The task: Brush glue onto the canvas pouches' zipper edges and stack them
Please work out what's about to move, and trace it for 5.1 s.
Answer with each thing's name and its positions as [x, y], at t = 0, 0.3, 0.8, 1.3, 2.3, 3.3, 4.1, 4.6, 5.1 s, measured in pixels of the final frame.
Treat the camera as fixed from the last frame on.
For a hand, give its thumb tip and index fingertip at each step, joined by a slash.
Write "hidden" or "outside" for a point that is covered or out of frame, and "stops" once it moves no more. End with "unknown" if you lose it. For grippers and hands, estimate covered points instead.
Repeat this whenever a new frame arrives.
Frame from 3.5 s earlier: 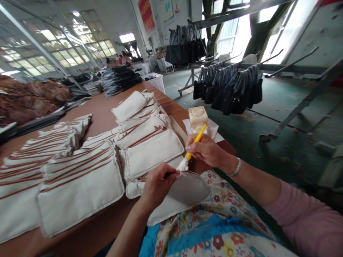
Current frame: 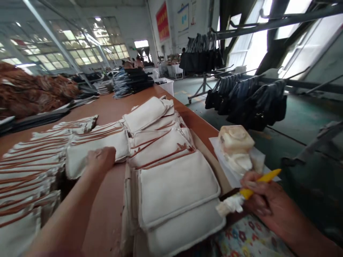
yellow-handled glue brush: [248, 193] [312, 177] [314, 168] [294, 156] [297, 174] [272, 167] [297, 176] [321, 187] hidden
white canvas pouch with brown zipper: [178, 187] [178, 187] [184, 185] [181, 180] [179, 180] [195, 208] [203, 213] [199, 215] hidden
right hand: [247, 183]/[251, 189] [298, 171]/[302, 180] [299, 163]/[296, 168] [288, 153]/[285, 157] [289, 170]/[286, 173] [268, 164]/[267, 170] [294, 170]/[296, 176] [314, 178]/[320, 184] unknown

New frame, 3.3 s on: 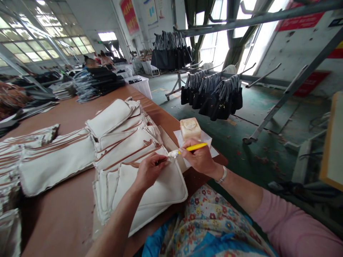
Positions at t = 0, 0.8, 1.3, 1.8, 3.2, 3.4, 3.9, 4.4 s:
yellow-handled glue brush: [188, 149] [196, 152] [201, 156] [273, 129] [184, 156] [181, 161] [189, 160] [189, 164]
white canvas pouch with brown zipper: [153, 191] [154, 192] [154, 195] hidden [147, 212] [148, 211] [150, 213] [96, 229]
left hand: [168, 162]/[168, 160] [171, 180]/[171, 180] [165, 179]/[162, 180] unknown
right hand: [184, 148]/[186, 152] [193, 149]/[198, 152] [197, 152]/[203, 154] [278, 122]/[289, 138] [177, 157]/[179, 161] [179, 158]/[181, 162] [182, 159]/[188, 160] [186, 161]/[190, 164]

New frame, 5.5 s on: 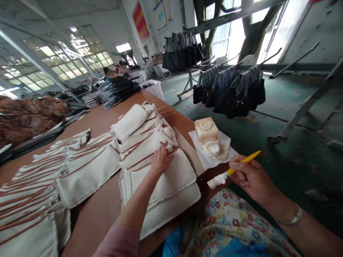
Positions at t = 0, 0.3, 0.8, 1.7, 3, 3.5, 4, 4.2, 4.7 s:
yellow-handled glue brush: [234, 169] [237, 168] [245, 169] [232, 158] [211, 171] [231, 150] [244, 161] [227, 165] [198, 155]
white canvas pouch with brown zipper: [163, 178] [167, 183] [157, 192] [167, 191] [178, 213] [188, 215] [167, 210] [171, 210] [173, 212]
left hand: [172, 156]/[168, 153] [173, 157]/[171, 157] [154, 176]/[153, 176] [181, 159]/[174, 166] [189, 194]/[188, 193] [177, 182]/[176, 182] [146, 181]/[145, 179] [169, 174]/[166, 176] [181, 176]/[181, 175]
right hand: [231, 164]/[235, 170] [233, 163]/[237, 168] [241, 165]/[248, 172] [227, 155]/[232, 158] [209, 165]/[214, 165] [230, 147]/[239, 153] [244, 155]/[255, 163] [225, 160]/[234, 164] [194, 154]/[199, 156]

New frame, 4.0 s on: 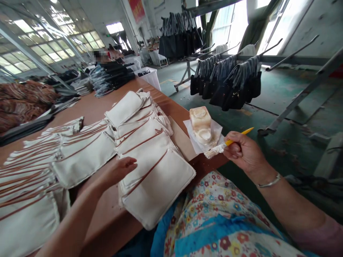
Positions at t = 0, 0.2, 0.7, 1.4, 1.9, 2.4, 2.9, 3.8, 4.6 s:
yellow-handled glue brush: [229, 142] [214, 146] [189, 139] [199, 130] [188, 142] [204, 151] [210, 149] [221, 153] [210, 134]
white canvas pouch with brown zipper: [160, 188] [163, 188] [165, 189] [170, 187] [166, 188] [89, 178] [83, 170] stops
white canvas pouch with brown zipper: hidden hidden [143, 156] [143, 156] [143, 156] [143, 156] [143, 156] [151, 161] [153, 158]
left hand: [141, 163]/[139, 162] [162, 157]/[160, 160] [173, 159]/[174, 159] [178, 165]/[179, 164] [172, 169]/[172, 171] [74, 152]/[71, 151] [147, 139]/[146, 138] [152, 145]/[149, 146] [160, 140]/[159, 139]
right hand: [229, 137]/[238, 144] [212, 142]/[220, 146] [185, 138]/[190, 140] [191, 129]/[196, 132] [189, 140]/[194, 141] [201, 147]/[208, 151] [208, 146]/[212, 149] [218, 149]/[222, 154] [206, 132]/[211, 135]

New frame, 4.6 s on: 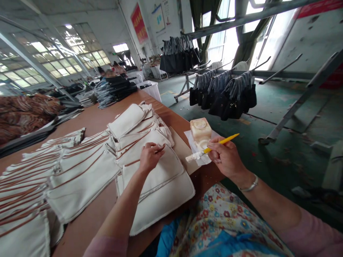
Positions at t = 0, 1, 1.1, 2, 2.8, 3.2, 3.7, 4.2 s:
yellow-handled glue brush: [212, 147] [202, 142] [200, 145] [232, 132] [210, 166] [186, 162] [183, 165] [193, 165]
white canvas pouch with brown zipper: [155, 171] [174, 199] [174, 198] [157, 177] [154, 211] [160, 212] [166, 217] [167, 218]
left hand: [162, 152]/[161, 151] [179, 177]/[179, 178] [180, 180]/[179, 180] [129, 151]/[128, 152] [154, 181]/[152, 184] [165, 184]/[168, 180] [170, 190]/[175, 187] [174, 194]/[173, 197]
right hand: [209, 145]/[214, 147] [194, 143]/[198, 146] [194, 145]/[199, 148] [231, 126]/[237, 137] [208, 161]/[213, 166] [181, 162]/[186, 164] [181, 164]/[185, 167] [184, 165]/[190, 166]

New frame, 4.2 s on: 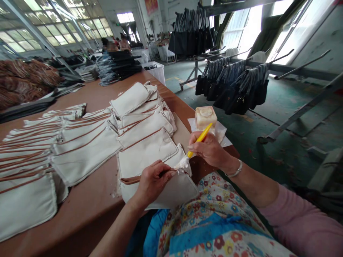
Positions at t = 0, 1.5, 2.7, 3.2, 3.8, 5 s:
yellow-handled glue brush: [196, 146] [231, 145] [239, 131] [229, 125] [222, 132] [232, 135]
white canvas pouch with brown zipper: [163, 191] [82, 160] stops
white canvas pouch with brown zipper: [147, 151] [148, 154] [172, 165] [179, 173] [182, 176] [159, 181]
left hand: [173, 171]/[171, 174] [158, 135]/[153, 137] [182, 141]/[180, 141] [187, 150]/[187, 145] [192, 161]/[191, 159] [135, 156]/[133, 154]
right hand: [188, 144]/[193, 146] [227, 143]/[230, 149] [233, 128]/[232, 133] [217, 126]/[219, 131] [219, 129]/[223, 132] [233, 131]/[240, 139]

